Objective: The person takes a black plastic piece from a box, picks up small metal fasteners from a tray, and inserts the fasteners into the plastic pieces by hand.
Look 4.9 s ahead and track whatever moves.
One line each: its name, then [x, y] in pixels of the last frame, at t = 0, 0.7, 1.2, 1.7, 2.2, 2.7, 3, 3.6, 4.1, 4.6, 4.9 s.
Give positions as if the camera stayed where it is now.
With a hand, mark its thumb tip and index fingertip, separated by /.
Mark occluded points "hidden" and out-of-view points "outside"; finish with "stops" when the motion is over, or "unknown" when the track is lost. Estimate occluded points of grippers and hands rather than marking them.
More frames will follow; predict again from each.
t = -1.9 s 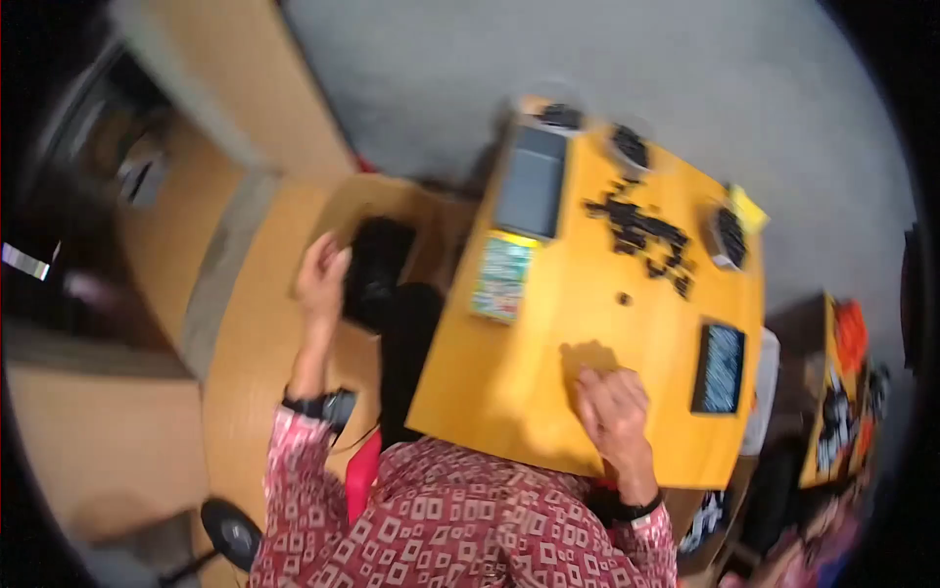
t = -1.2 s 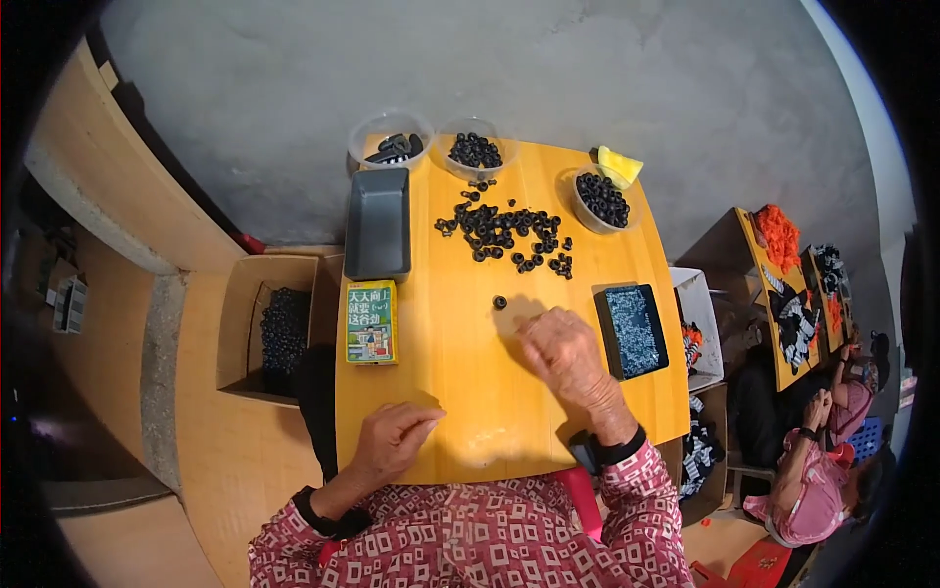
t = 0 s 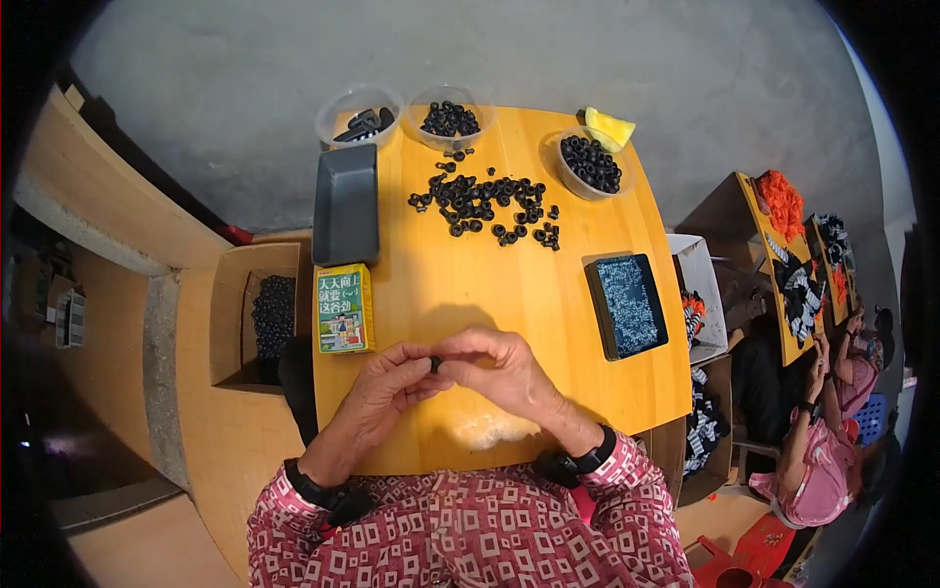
round black plastic shell: [435, 363] [379, 250] [237, 235] [232, 269] [227, 263] [270, 291] [300, 301] [342, 315] [275, 259] [263, 272] [243, 269]
left hand: [426, 362]/[434, 353] [348, 264]/[357, 251] [211, 252]/[221, 240] [217, 271]/[218, 264] [212, 276]/[216, 266] [250, 295]/[267, 280] [281, 303]/[297, 289] [325, 319]/[339, 308] [255, 271]/[264, 255] [249, 293]/[248, 277] [221, 291]/[234, 273]
right hand: [446, 368]/[436, 354] [524, 285]/[512, 280] [465, 321]/[455, 319] [444, 345]/[436, 345] [435, 359]/[428, 359] [479, 258]/[457, 260] [456, 244]/[452, 238] [561, 211]/[558, 205] [565, 239]/[566, 229] [567, 232]/[566, 224] [568, 231]/[568, 222]

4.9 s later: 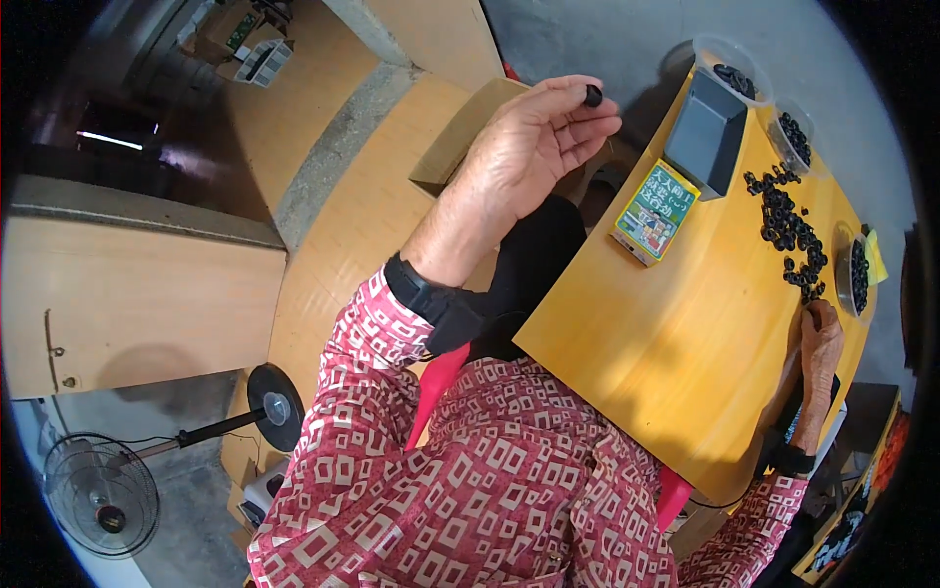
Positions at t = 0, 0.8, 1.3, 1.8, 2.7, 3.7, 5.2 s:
round black plastic shell: [592, 96] [654, 153] [668, 166] [641, 143] [621, 96] [629, 125] [680, 342]
left hand: [578, 92]/[598, 90] [650, 156]/[657, 144] [653, 151]/[664, 146] [634, 143]/[637, 134] [603, 94]/[626, 91] [613, 118]/[629, 114] [676, 344]/[684, 339]
right hand: [810, 313]/[813, 305] [815, 309]/[818, 303] [814, 311]/[816, 308] [815, 308]/[816, 304] [777, 321]/[779, 314] [751, 331]/[753, 323] [749, 332]/[754, 325]

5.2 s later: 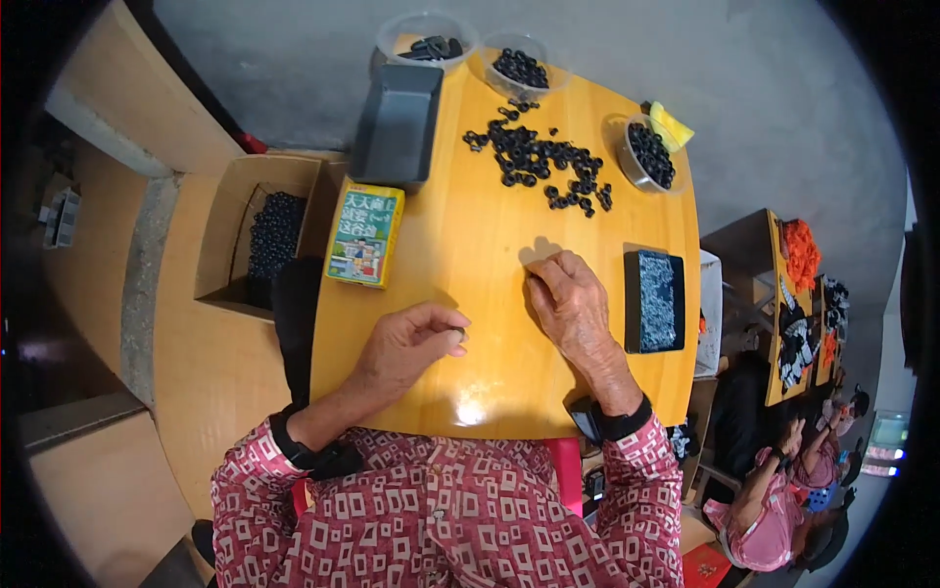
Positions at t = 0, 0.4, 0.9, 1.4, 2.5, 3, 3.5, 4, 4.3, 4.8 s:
round black plastic shell: [461, 332] [462, 336] [461, 342] [453, 339] [441, 330] [442, 331] [442, 328] [484, 330] [553, 300] [542, 247]
bunch of small metal springs: hidden hidden hidden hidden hidden hidden hidden [650, 281] [665, 280] [605, 262]
left hand: [457, 338]/[465, 327] [459, 346]/[467, 333] [454, 348]/[464, 337] [447, 347]/[456, 333] [440, 336]/[446, 321] [440, 337]/[446, 322] [441, 334]/[446, 320] [484, 333]/[492, 321] [549, 306]/[550, 295] [542, 254]/[540, 232]
right hand: [537, 279]/[538, 271] [563, 231]/[566, 218] [484, 198]/[513, 152] [653, 279]/[663, 248] [642, 301]/[643, 272] [638, 296]/[641, 271] [638, 294]/[640, 274] [654, 289]/[659, 279] [661, 288]/[667, 278] [606, 272]/[608, 257]

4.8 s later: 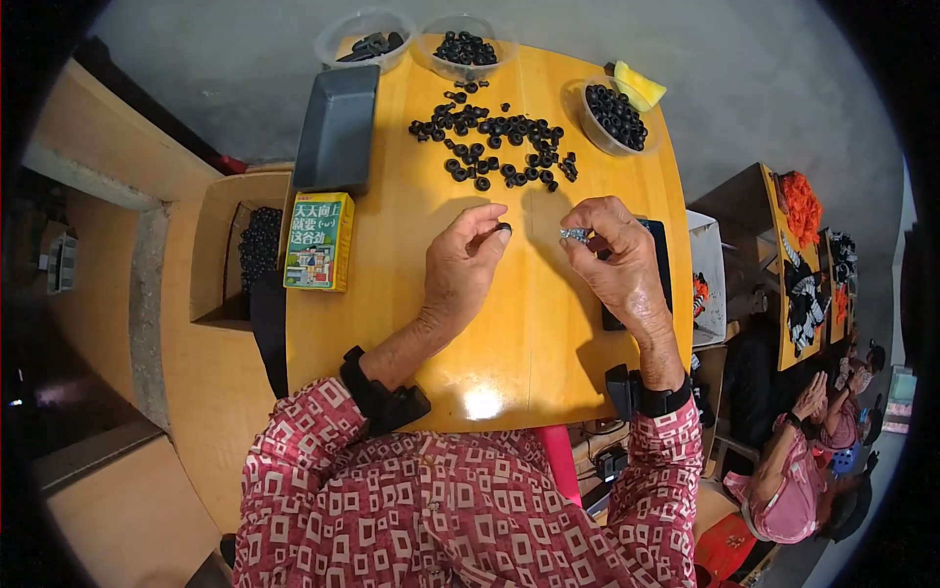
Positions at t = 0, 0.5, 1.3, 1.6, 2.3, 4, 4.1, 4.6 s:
round black plastic shell: [504, 228] [503, 228] [443, 218] [452, 216] [449, 226] [465, 293] [469, 297] [481, 310]
bunch of small metal springs: [574, 235] [537, 231] stops
single small metal spring: hidden [504, 288] hidden hidden hidden [493, 307] stops
left hand: [504, 235]/[501, 213] [504, 236]/[500, 213] [442, 226]/[440, 207] [449, 222]/[450, 204] [440, 230]/[448, 215] [455, 293]/[466, 282] [460, 298]/[472, 285] [474, 317]/[485, 302]
right hand: [572, 246]/[571, 230] [575, 251]/[576, 222] [456, 313]/[447, 288] [461, 313]/[449, 288] [474, 343]/[469, 322] [504, 313]/[510, 308] [502, 313]/[507, 306] [500, 318]/[500, 308]

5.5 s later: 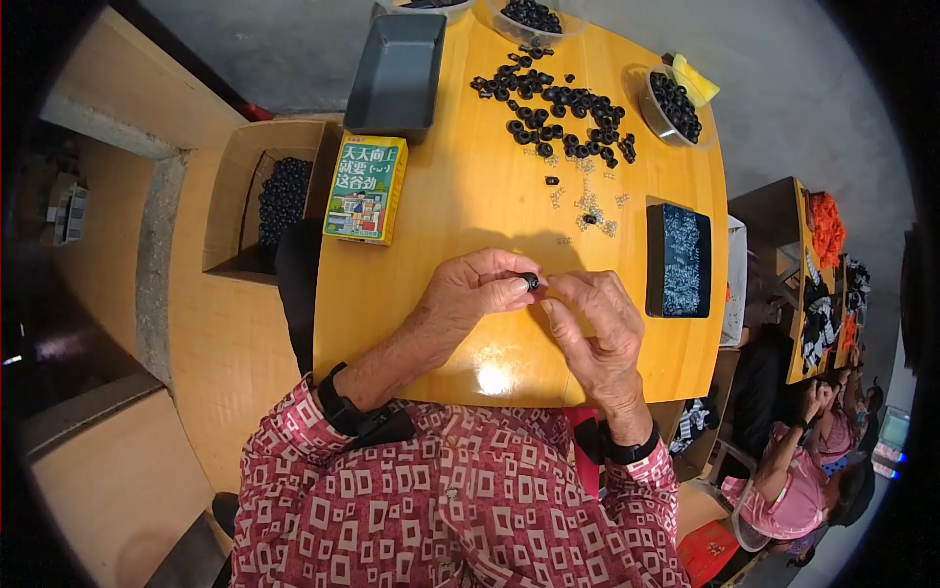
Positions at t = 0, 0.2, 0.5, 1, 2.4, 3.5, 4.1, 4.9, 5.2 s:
round black plastic shell: [529, 281] [524, 282] [522, 288] [523, 285] [485, 241] [471, 230] [490, 239] [506, 255] [511, 261]
small black plastic insert: [589, 219] [589, 219] [589, 219] [586, 219] [499, 291] [496, 278] [503, 277] [513, 276] [518, 282]
left hand: [519, 284]/[532, 269] [516, 285]/[529, 273] [514, 291]/[525, 278] [514, 287]/[526, 274] [486, 247]/[489, 233] [465, 235]/[471, 220] [488, 253]/[486, 229] [499, 266]/[503, 245] [504, 272]/[509, 251]
right hand: [550, 303]/[555, 282] [539, 306]/[544, 286] [534, 308]/[536, 290] [594, 230]/[597, 216] [513, 303]/[515, 291] [502, 288]/[507, 286] [504, 273]/[500, 249] [519, 284]/[524, 262] [521, 292]/[528, 272]

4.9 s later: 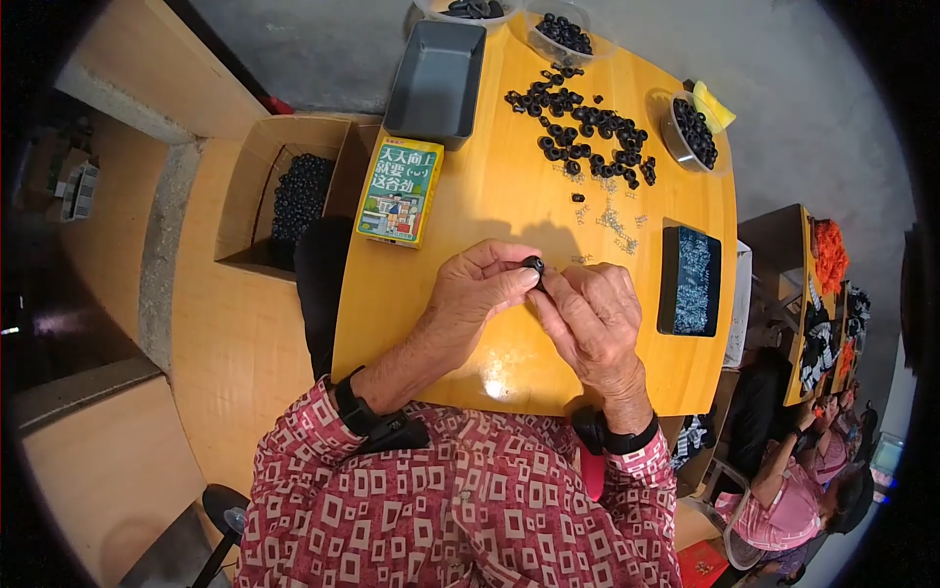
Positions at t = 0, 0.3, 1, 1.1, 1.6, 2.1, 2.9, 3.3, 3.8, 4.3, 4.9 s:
round black plastic shell: [533, 266] [537, 272] [532, 272] [536, 277] [552, 306] stops
small black plastic insert: [540, 287] [544, 292] [556, 295] [564, 299] [573, 307] [567, 311] [557, 306] hidden hidden hidden hidden
left hand: [526, 276]/[530, 256] [531, 282]/[535, 263] [528, 279]/[534, 263] [531, 283]/[539, 269] [544, 306]/[556, 295] [545, 314]/[556, 300] [542, 304]/[551, 296] [543, 310]/[556, 309] [544, 309]/[554, 304] [539, 305]/[548, 300] [544, 311]/[551, 306]
right hand: [545, 295]/[553, 274] [546, 302]/[555, 283] [556, 304]/[564, 288] [563, 305]/[572, 290] [576, 314]/[585, 298] [572, 322]/[577, 302] [548, 323]/[563, 290] [544, 325]/[562, 293] [547, 319]/[570, 287] stops

